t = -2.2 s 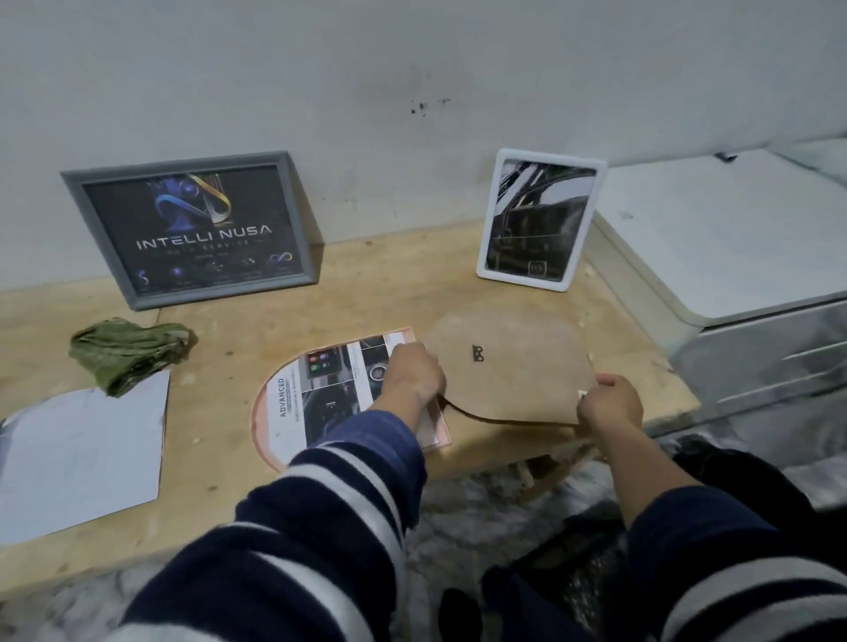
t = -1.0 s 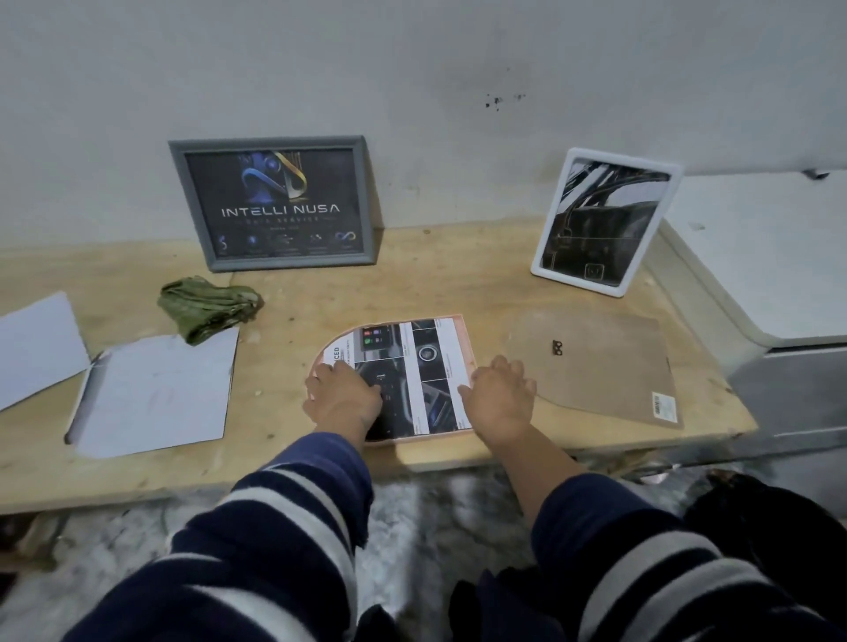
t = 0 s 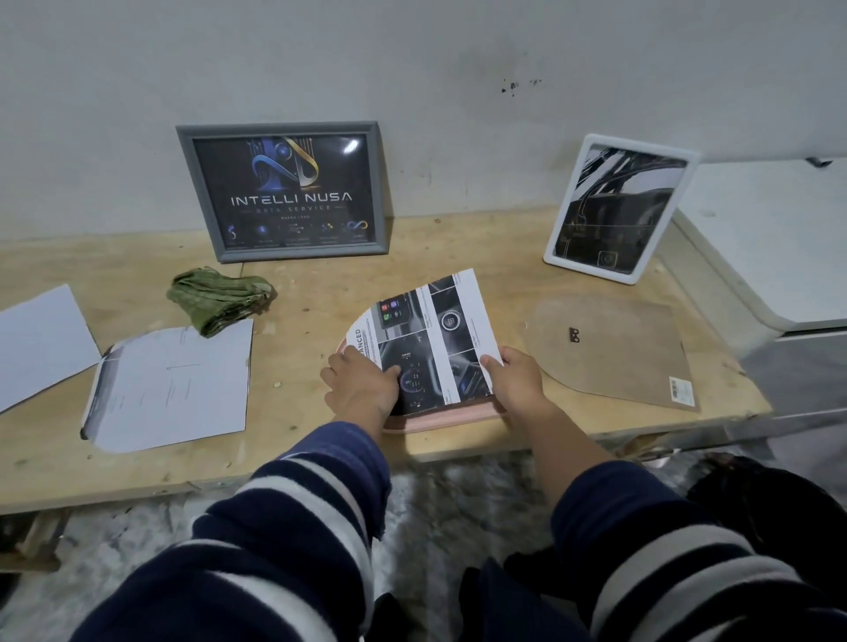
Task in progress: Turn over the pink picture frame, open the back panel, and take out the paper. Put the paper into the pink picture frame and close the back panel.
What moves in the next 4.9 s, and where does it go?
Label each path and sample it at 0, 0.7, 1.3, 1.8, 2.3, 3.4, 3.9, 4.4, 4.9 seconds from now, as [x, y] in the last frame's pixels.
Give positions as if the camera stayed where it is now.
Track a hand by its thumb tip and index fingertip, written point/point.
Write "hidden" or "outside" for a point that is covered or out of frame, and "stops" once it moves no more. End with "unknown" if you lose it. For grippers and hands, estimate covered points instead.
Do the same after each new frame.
car dashboard brochure paper: [423, 344] [292, 364] [119, 405] [60, 379] [3, 358] stops
pickup truck photo paper with white back: [172, 385] [172, 385] [172, 385] [172, 385] [143, 386] [156, 383] [172, 387] [383, 369] [427, 367]
left hand: [395, 363]/[351, 351] [213, 375]/[190, 373] outside outside [8, 400]/[3, 387] [83, 346]/[84, 354] [48, 381]/[49, 376] [285, 352]/[290, 348] [364, 362]/[353, 346]
right hand: [485, 354]/[480, 355] [359, 359]/[356, 345] [178, 373]/[175, 365] [103, 345]/[107, 335] [87, 343]/[85, 334] [211, 374]/[236, 342] [251, 349]/[253, 366] [453, 342]/[441, 322] [484, 343]/[489, 331]

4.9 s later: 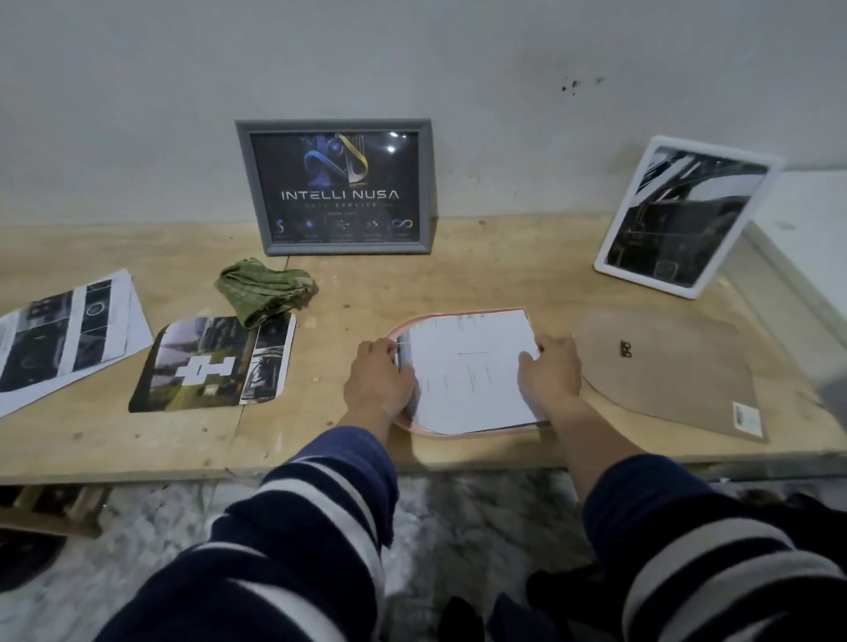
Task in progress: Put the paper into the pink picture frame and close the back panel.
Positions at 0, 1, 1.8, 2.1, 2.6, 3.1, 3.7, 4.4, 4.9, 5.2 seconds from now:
brown arched back panel: [668, 367] [668, 367] [624, 363] [625, 363] [631, 352] [511, 324] [458, 357] [455, 365] stops
pickup truck photo paper with white back: [468, 372] [457, 366] [459, 358] [459, 358] [459, 358] [459, 358] hidden hidden hidden hidden
left hand: [405, 362]/[393, 345] [512, 345]/[509, 325] [603, 378]/[579, 340] [598, 377]/[579, 341] [609, 354]/[577, 328] [460, 315]/[435, 302] [430, 383]/[374, 353] [428, 391]/[373, 362] [427, 394]/[373, 361] [430, 396]/[420, 342]
right hand: [529, 351]/[535, 339] [658, 396]/[654, 376] [735, 413]/[741, 414] [726, 422]/[751, 423] [766, 421]/[753, 395] [623, 380]/[622, 363] [553, 401]/[554, 382] [562, 404]/[561, 361] [565, 409]/[535, 368] [544, 383]/[525, 350]

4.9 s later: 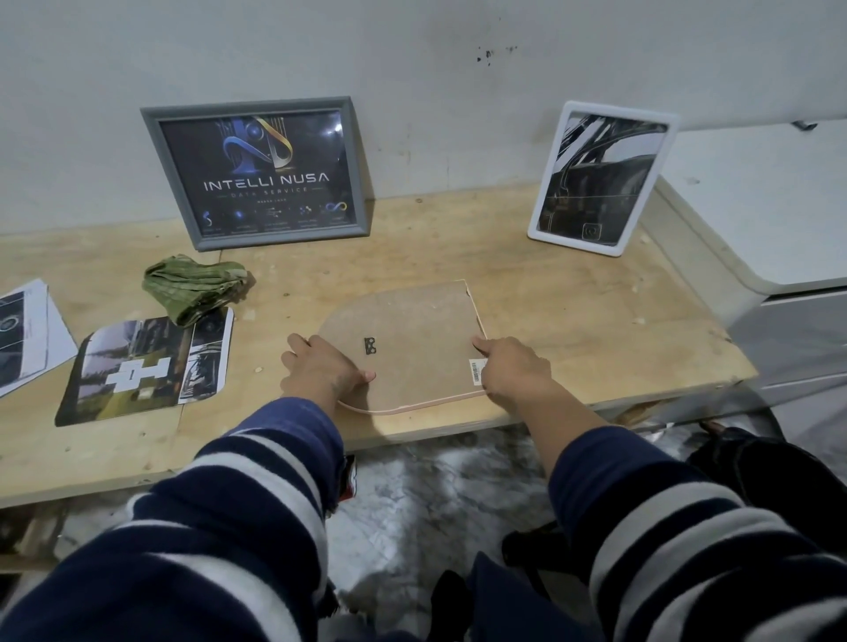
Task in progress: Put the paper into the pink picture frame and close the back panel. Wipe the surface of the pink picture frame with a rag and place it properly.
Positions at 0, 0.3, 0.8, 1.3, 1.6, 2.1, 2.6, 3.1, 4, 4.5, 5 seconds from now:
brown arched back panel: [406, 347] [409, 345] [407, 346] [406, 345] [407, 350] [410, 342] [422, 331] [426, 315] [321, 225] hidden hidden
pink arched picture frame: [406, 351] [406, 351] [406, 351] [405, 346] [407, 351] [410, 342] [422, 327] [427, 310] [309, 212] [190, 284] [42, 348]
pickup truck photo paper with white back: hidden hidden hidden hidden hidden hidden hidden hidden hidden [202, 279] [60, 346]
green striped rag: [195, 286] [195, 286] [195, 286] [195, 286] [195, 286] [195, 286] [195, 286] [195, 286] [195, 286] [220, 291] [245, 295]
left hand: [372, 372]/[315, 346] [374, 373]/[361, 322] [383, 372]/[368, 316] [371, 344]/[318, 328] [329, 327]/[302, 341] [326, 328]/[328, 330] [389, 268]/[372, 279] [357, 290]/[343, 303] [271, 149]/[335, 207] [116, 305]/[156, 302] outside
right hand: [503, 370]/[475, 335] [482, 348]/[464, 318] [457, 334]/[445, 304] [497, 349]/[487, 348] [501, 353]/[484, 350] [480, 302]/[470, 316] [467, 279]/[465, 278] [486, 258]/[484, 266] [348, 211]/[337, 193] [267, 366]/[225, 344] [202, 288]/[188, 272]

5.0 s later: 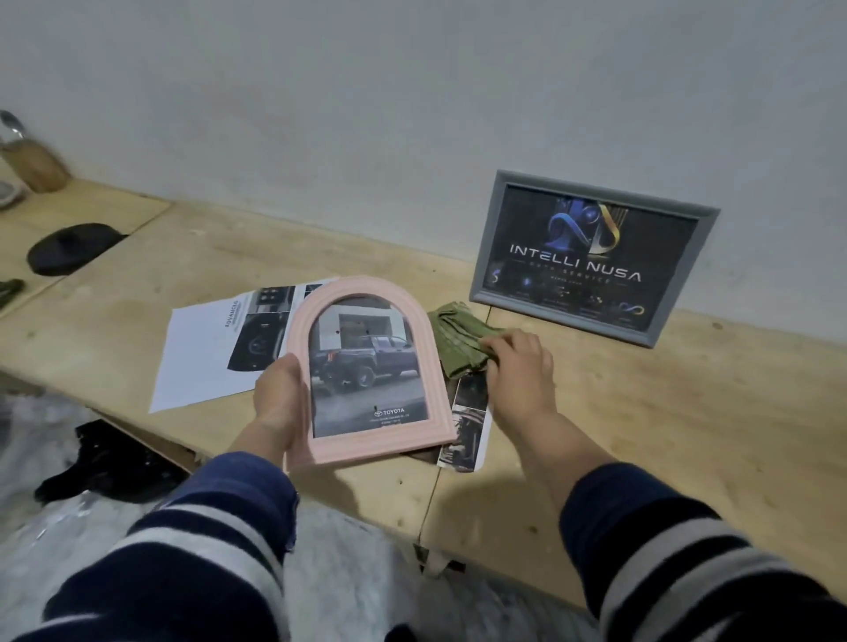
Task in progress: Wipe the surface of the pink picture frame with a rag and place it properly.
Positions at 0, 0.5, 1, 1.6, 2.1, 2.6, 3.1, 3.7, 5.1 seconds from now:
pink arched picture frame: [368, 372] [372, 377] [521, 404] [538, 423] [538, 422] [535, 421] [536, 423] [537, 420] [548, 422]
pickup truck photo paper with white back: [367, 365] [371, 373] [520, 399] [528, 421] [531, 415] [530, 413] [529, 425] [531, 411] [549, 416]
green striped rag: [462, 338] [463, 325] [620, 383] [552, 407] [561, 456] [569, 470] [530, 399] [549, 456] [657, 490]
left hand: [298, 368]/[308, 377] [311, 366]/[320, 372] [454, 382]/[467, 396] [481, 390]/[493, 408] [474, 386]/[481, 399] [475, 384]/[480, 398] [474, 385]/[479, 400] [478, 384]/[479, 392] [483, 389]/[474, 390]
right hand: [495, 358]/[484, 334] [466, 335]/[465, 304] [623, 376]/[635, 355] [548, 400]/[538, 363] [556, 451]/[542, 419] [548, 428]/[558, 445] [530, 380]/[528, 365] [545, 434]/[517, 432] [667, 446]/[662, 430]

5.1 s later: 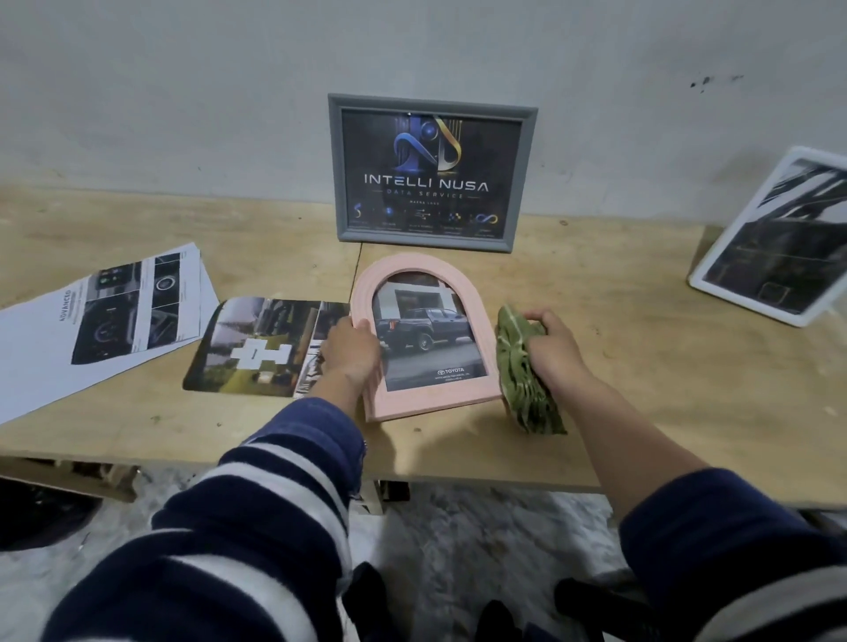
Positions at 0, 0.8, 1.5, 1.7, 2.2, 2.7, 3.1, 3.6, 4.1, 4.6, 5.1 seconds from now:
green striped rag: [524, 371] [462, 392] [596, 381] [552, 392] [536, 388] [495, 309] [434, 265] [471, 306] [512, 386] [542, 387] [499, 352]
left hand: [358, 319]/[354, 324] [405, 418]/[367, 345] [416, 407]/[369, 345] [416, 408]/[368, 343] [418, 413]/[370, 342] [414, 420]/[365, 320] [417, 420]/[365, 323] [418, 416]/[362, 323] [420, 417]/[364, 331] [419, 418]/[367, 332] [418, 424]/[365, 329]
right hand: [517, 327]/[512, 315] [408, 397]/[378, 395] [553, 367]/[526, 364] [560, 364]/[551, 353] [548, 363]/[525, 357] [509, 321]/[491, 291] [409, 270]/[373, 262] [492, 321]/[462, 289] [523, 388]/[487, 369] [565, 358]/[553, 333] [506, 335]/[503, 300]

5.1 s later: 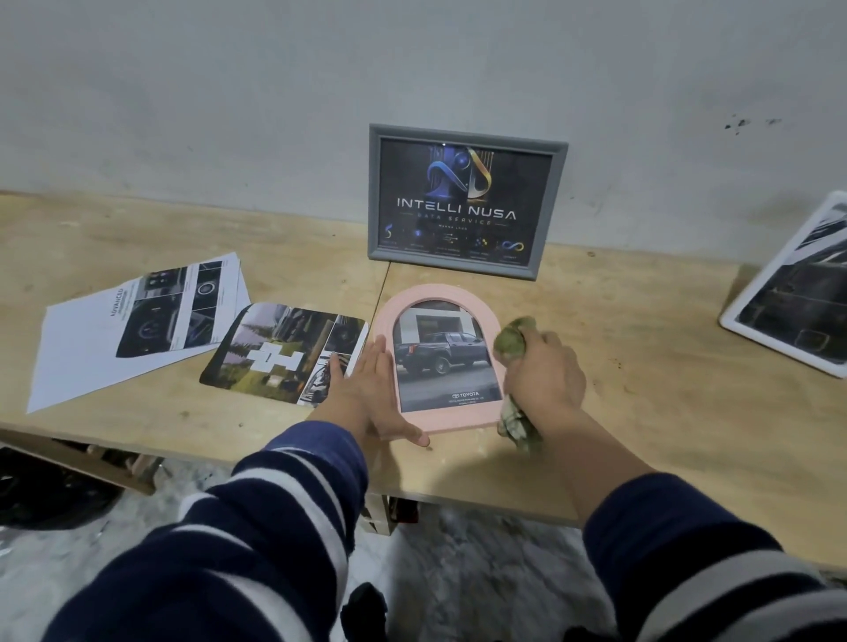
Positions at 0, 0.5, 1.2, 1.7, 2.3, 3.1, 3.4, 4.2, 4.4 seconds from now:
pink arched picture frame: [445, 359] [439, 357] [442, 357] [444, 359] [446, 352] [428, 349] [326, 285] [213, 213] [238, 207]
pickup truck photo paper with white back: [443, 356] [423, 358] [439, 352] [444, 353] [446, 348] [427, 343] [326, 281] [214, 211] [238, 205]
green striped rag: [516, 377] [436, 356] [478, 438] [534, 412] [523, 416] [514, 410] [430, 353] [315, 255] [322, 252]
left hand: [430, 443]/[386, 345] [434, 437]/[384, 342] [431, 438]/[385, 344] [407, 376]/[378, 352] [387, 350]/[364, 361] [358, 355]/[363, 359] [243, 301]/[256, 301] [133, 223]/[147, 229] [159, 215]/[172, 220]
right hand: [524, 361]/[524, 326] [434, 336]/[432, 315] [453, 402]/[445, 391] [534, 385]/[555, 361] [529, 397]/[523, 374] [522, 386]/[522, 375] [430, 330]/[452, 325] [317, 250]/[316, 236] [318, 197]/[302, 196]

